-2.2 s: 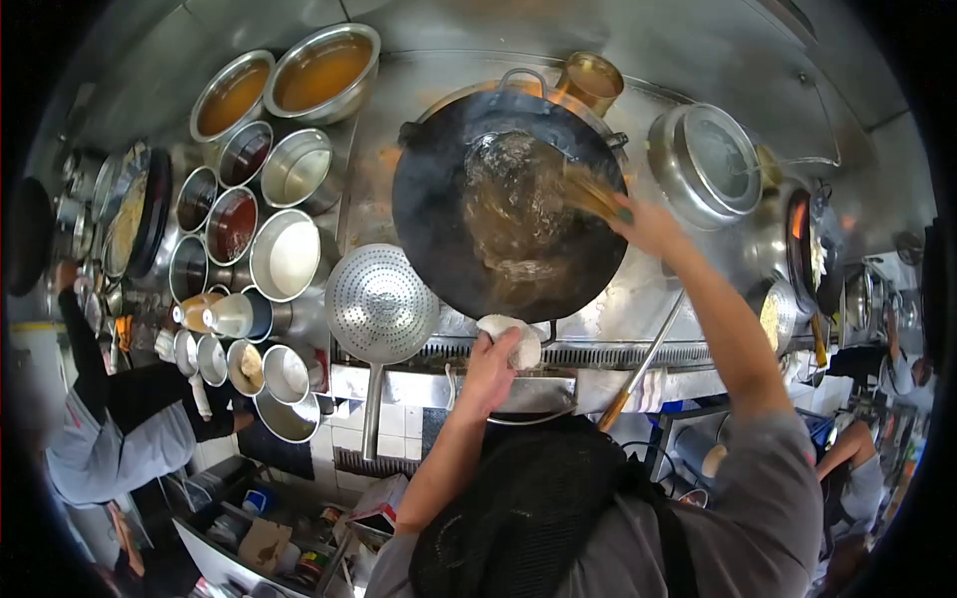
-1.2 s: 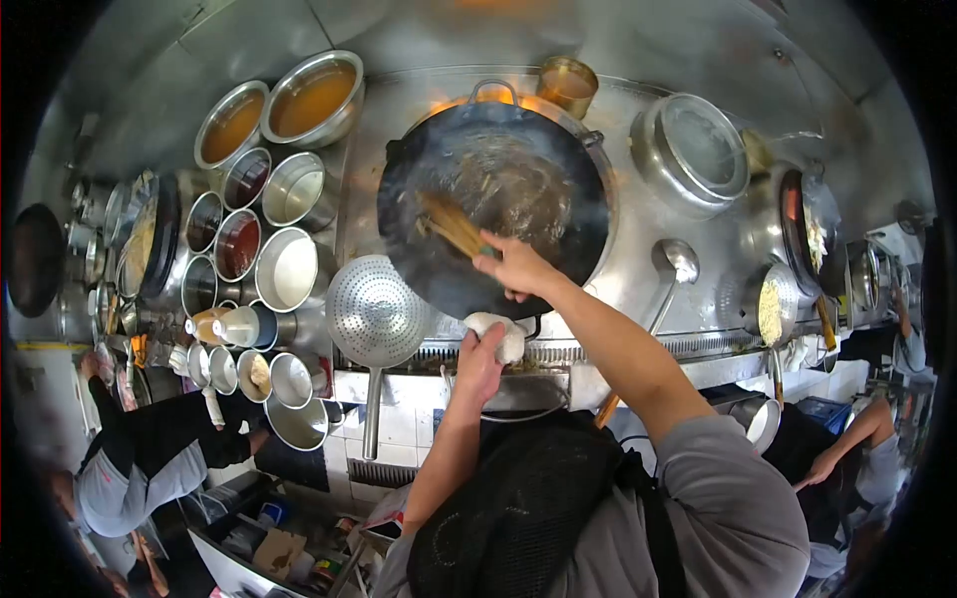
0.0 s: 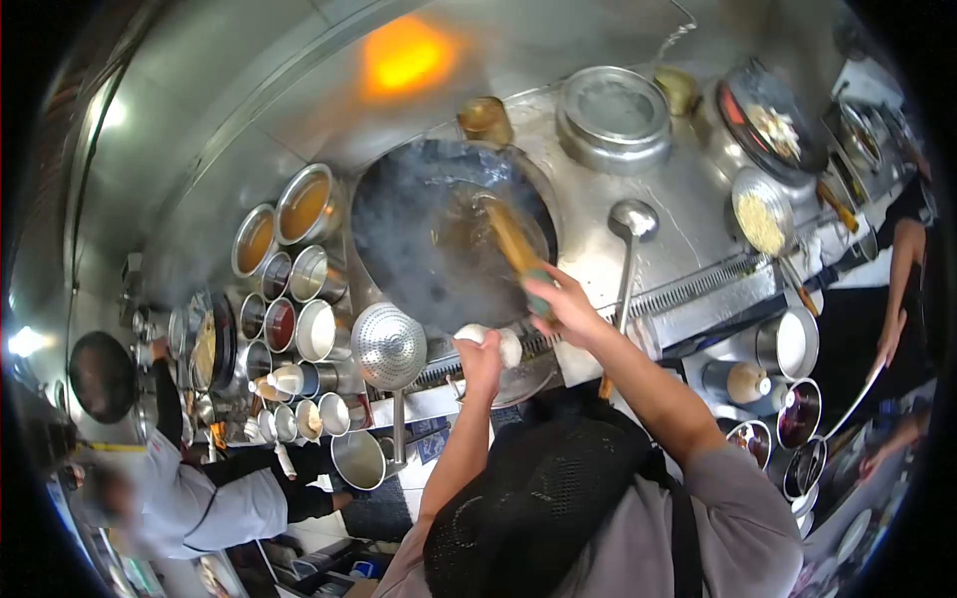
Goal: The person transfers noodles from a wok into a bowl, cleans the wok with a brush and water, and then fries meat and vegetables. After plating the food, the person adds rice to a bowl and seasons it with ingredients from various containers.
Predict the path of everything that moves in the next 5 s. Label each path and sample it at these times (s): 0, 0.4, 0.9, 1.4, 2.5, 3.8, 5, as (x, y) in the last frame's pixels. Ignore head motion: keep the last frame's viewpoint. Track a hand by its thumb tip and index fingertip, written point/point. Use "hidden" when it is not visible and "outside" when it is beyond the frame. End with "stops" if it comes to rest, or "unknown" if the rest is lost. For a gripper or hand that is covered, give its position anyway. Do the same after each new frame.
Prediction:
large black wok: (453, 236) (525, 206) (483, 203) (458, 238) (450, 237) stops
bamboo brush with green handle: (517, 251) (571, 231) (568, 222) (589, 337) (579, 318) (579, 329) (579, 329)
white folded cloth: (493, 342) (499, 328) (477, 332) (473, 332) (425, 394) hidden hidden
long steel ladle with wooden grip: (627, 277) (627, 277) (627, 277) (627, 277) (627, 277) (664, 229) (612, 216)
left hand: (493, 330)/(477, 323) (513, 334)/(477, 306) (479, 320)/(451, 306) (474, 316)/(475, 314) (422, 382)/(418, 375) (451, 336)/(427, 319) (427, 234)/(412, 218)
right hand: (529, 277)/(534, 262) (586, 223)/(575, 225) (597, 265)/(594, 224) (591, 375)/(613, 335) (571, 361)/(598, 329) (658, 259)/(672, 236) (623, 251)/(622, 219)

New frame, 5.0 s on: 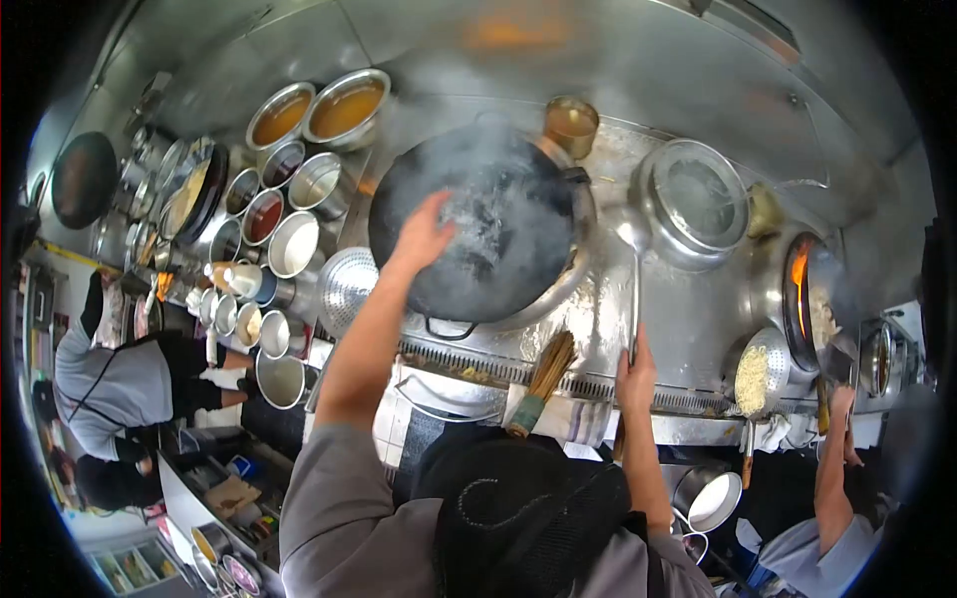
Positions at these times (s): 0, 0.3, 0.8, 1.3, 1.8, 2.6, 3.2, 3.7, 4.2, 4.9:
bamboo brush with green handle: (543, 383) (543, 383) (596, 303) (584, 369) (484, 251) (454, 283) (452, 295) (382, 247) (493, 291) (492, 189)
white folded cloth: hidden (366, 368) (365, 354) (389, 342) (449, 332) (433, 330) stops
long steel ladle with wooden grip: (637, 306) (632, 337) (635, 347) stops
left hand: (452, 220)/(446, 194) (343, 362)/(330, 346) (366, 356)/(361, 336) (370, 317)/(401, 317) (460, 327)/(458, 314) (443, 324)/(442, 319) (443, 324)/(444, 318) (445, 317)/(443, 309) (443, 321)/(445, 314) (448, 327)/(450, 320)
right hand: (627, 347)/(645, 319) (593, 378)/(617, 353) (580, 367)/(628, 324) (548, 416)/(581, 387) (501, 271)/(515, 245) (470, 312)/(482, 281) (478, 322)/(480, 288) (379, 256)/(396, 248) (521, 312)/(519, 283) (503, 224)/(512, 197)

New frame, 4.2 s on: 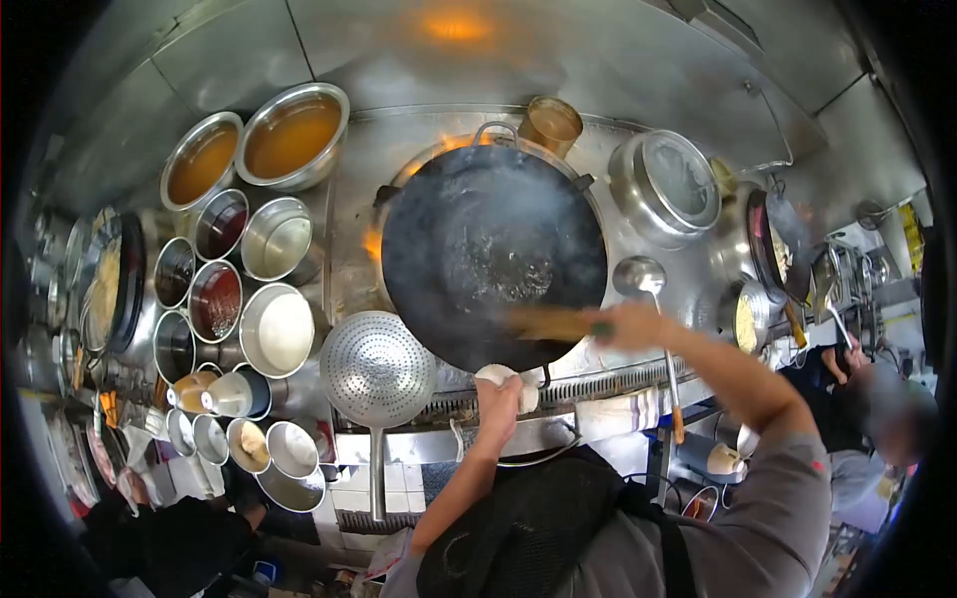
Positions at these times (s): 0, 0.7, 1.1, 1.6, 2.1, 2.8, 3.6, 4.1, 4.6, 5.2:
large black wok: (493, 257) (494, 259) (494, 259) (494, 260) (498, 267) (618, 280) (497, 257) (506, 255) (522, 245) (491, 259)
bamboo brush with green handle: (556, 324) (518, 212) (559, 313) (503, 337) (647, 382) (732, 374) (812, 294) (658, 388) (655, 295) (450, 306)
white folded cloth: (510, 386) (511, 387) (511, 386) (509, 383) (506, 389) (557, 412) (501, 382) (512, 399) (516, 386) (510, 383)
left hand: (515, 373)/(512, 364) (519, 376)/(518, 368) (519, 376)/(514, 365) (519, 373)/(511, 360) (517, 377)/(508, 364) (566, 412)/(549, 387) (504, 366)/(498, 361) (517, 386)/(506, 377) (522, 381)/(489, 358) (509, 364)/(495, 359)
right hand: (598, 339)/(580, 309) (542, 250)/(541, 218) (594, 334)/(577, 300) (537, 369)/(521, 326) (640, 418)/(659, 385) (719, 346)/(694, 331) (748, 330)/(792, 298) (651, 422)/(664, 385) (671, 322)/(667, 290) (506, 319)/(490, 278)

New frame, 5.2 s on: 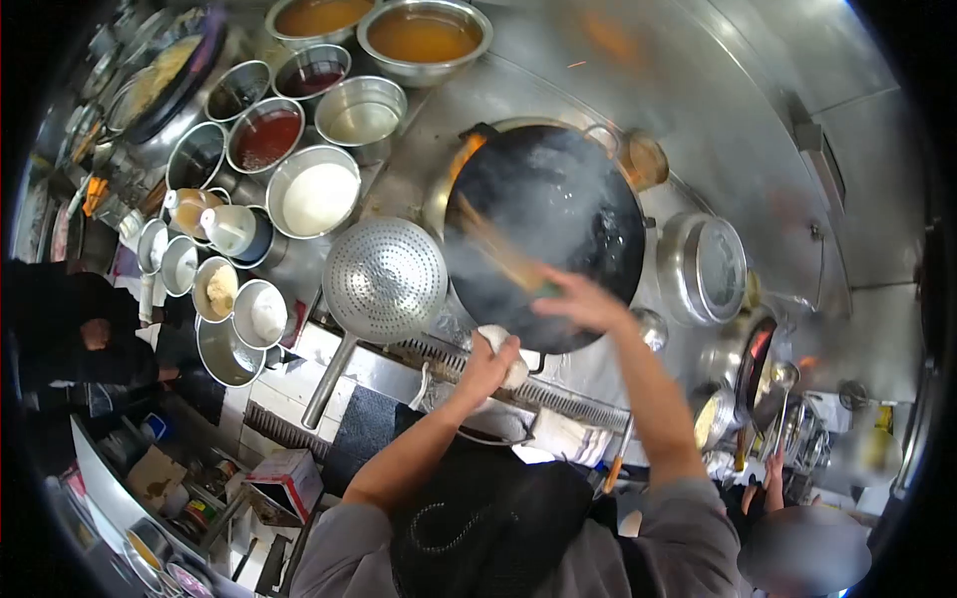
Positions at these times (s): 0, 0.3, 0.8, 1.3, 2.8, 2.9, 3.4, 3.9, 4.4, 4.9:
bamboo brush with green handle: (505, 254) (568, 320) (522, 312) (633, 377) hidden hidden hidden (579, 410) stops
white folded cloth: (504, 356) (495, 355) (508, 364) (397, 390) (389, 386) stops
long steel ladle with wooden grip: (631, 411) (631, 411) (631, 411) (631, 411) (644, 214) (643, 186) (447, 70) (620, 253) (553, 378) (568, 373)
left hand: (514, 339)/(500, 328) (496, 328)/(491, 334) (511, 337)/(501, 340) (401, 386)/(386, 364) (385, 523)/(390, 524) (395, 518)/(406, 520) (279, 458)/(280, 459) (320, 476)/(323, 476) (328, 549)/(321, 547) outside
right hand: (537, 296)/(538, 254) (610, 330)/(597, 297) (564, 336)/(550, 297) (604, 409)/(632, 397) (639, 235)/(628, 214) (613, 226)/(600, 215) (456, 97)/(461, 96) (617, 355)/(633, 322) (593, 405)/(570, 404) (572, 379)/(559, 359)

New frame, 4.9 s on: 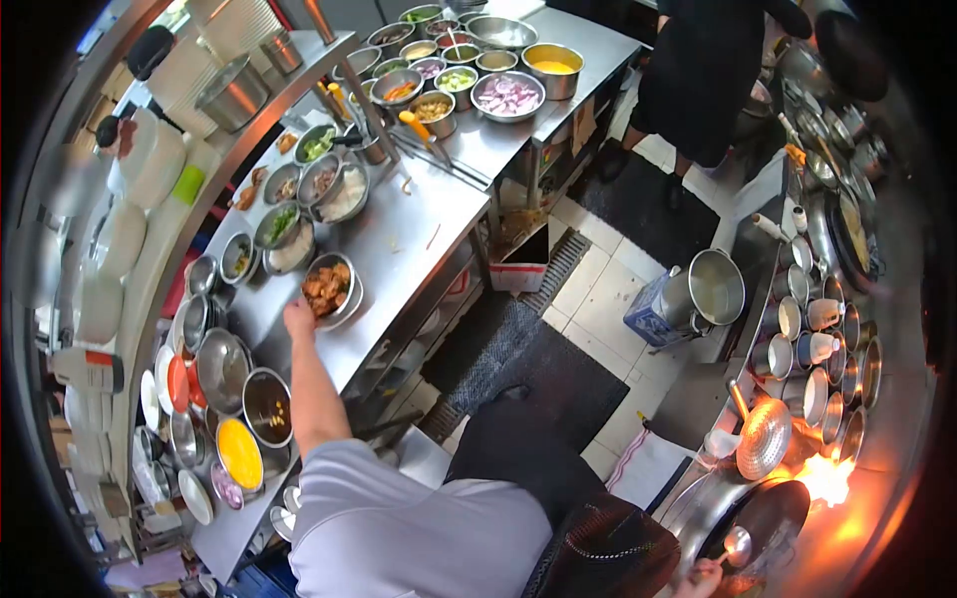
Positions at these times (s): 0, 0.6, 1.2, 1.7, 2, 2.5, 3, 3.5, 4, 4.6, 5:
large black wok: (755, 538) (755, 538) (755, 538) (755, 538) (755, 538) (755, 538) (755, 538) (755, 538) (750, 538) (733, 549) (731, 550)
white folded cloth: (721, 443) (721, 443) (721, 443) (721, 443) (721, 443) (721, 443) (721, 443) (722, 468) (716, 526) (695, 552) (689, 551)
long steel ladle with wooden grip: (724, 559) (730, 564) (708, 592) outside outside (740, 572) outside (726, 576) (724, 576) outside outside
small steel bowl: (329, 289) (349, 258) (762, 502) (767, 560) (795, 487) (522, 233) hidden hidden hidden hidden hidden
fried meat pieces with green vegetables: (326, 289) (346, 257) (750, 484) (735, 541) (740, 535) (740, 535) (756, 533) (749, 534) (742, 539) (731, 558) (739, 564)
left hand: (303, 292)/(305, 297) (329, 272)/(329, 265) (758, 498)/(770, 489) (776, 545)/(783, 546) (788, 477)/(793, 472) (528, 249)/(522, 243) (644, 328)/(644, 319) (728, 474)/(736, 461) (735, 527)/(725, 530) (710, 554)/(705, 555) (705, 554)/(700, 554)
right hand: (714, 562)/(718, 553) (705, 573)/(703, 575) outside outside outside (700, 582)/(701, 588) outside (676, 597)/(689, 597) (676, 595)/(682, 597) outside outside

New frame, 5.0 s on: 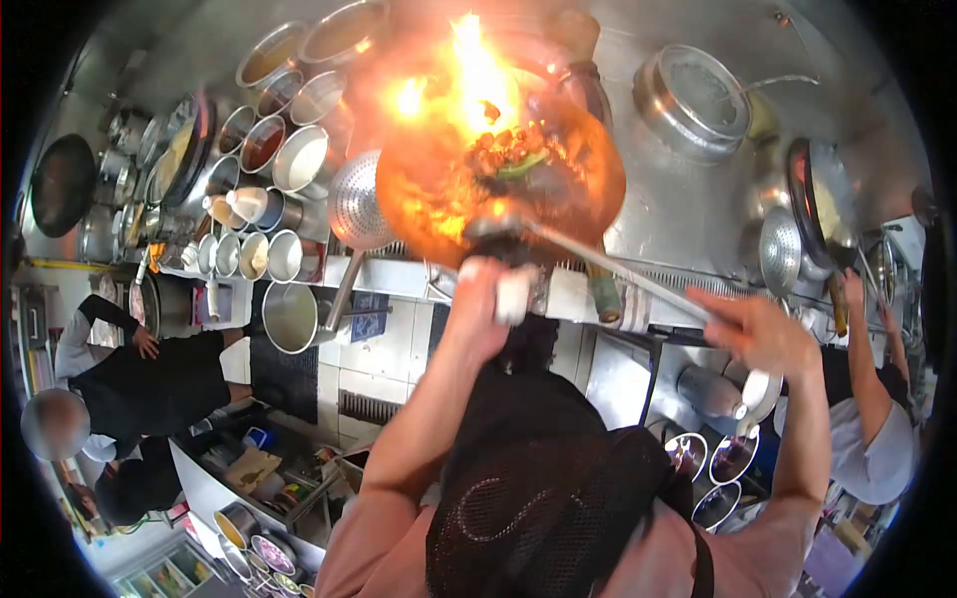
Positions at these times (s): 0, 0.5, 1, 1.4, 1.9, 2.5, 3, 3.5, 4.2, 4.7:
large black wok: (498, 176) (501, 149) (474, 152) (473, 155) (448, 165) (462, 160) (453, 167) (450, 148) (465, 101) (410, 284)
white folded cloth: (508, 292) (509, 252) (485, 261) (469, 294) (468, 277) (451, 273) (465, 269) (469, 275) (479, 212) (424, 390)
long steel ladle with wooden grip: (606, 266) (587, 203) (598, 125) (515, 205) (524, 209) (543, 235) (560, 247) (547, 269) (548, 156) (376, 370)
fried meat pieces with green vegetables: (508, 154) (503, 135) (488, 130) (486, 105) (481, 129) (494, 142) (508, 149) (489, 190) (459, 81) (306, 362)
left hand: (502, 263)/(508, 263) (509, 239)/(516, 238) (486, 236)/(494, 236) (476, 279)/(469, 259) (468, 244)/(477, 244) (458, 251)/(460, 243) (465, 238)/(475, 242) (471, 261)/(464, 249) (472, 190)/(473, 189) (396, 387)/(409, 374)
right hand: (702, 319)/(687, 280) (669, 266)/(658, 229) (626, 272)/(643, 222) (545, 247)/(538, 227) (570, 261)/(558, 237) (588, 277)/(567, 257) (606, 321)/(602, 286) (600, 316)/(584, 295) (629, 216)/(603, 189) (446, 345)/(423, 326)

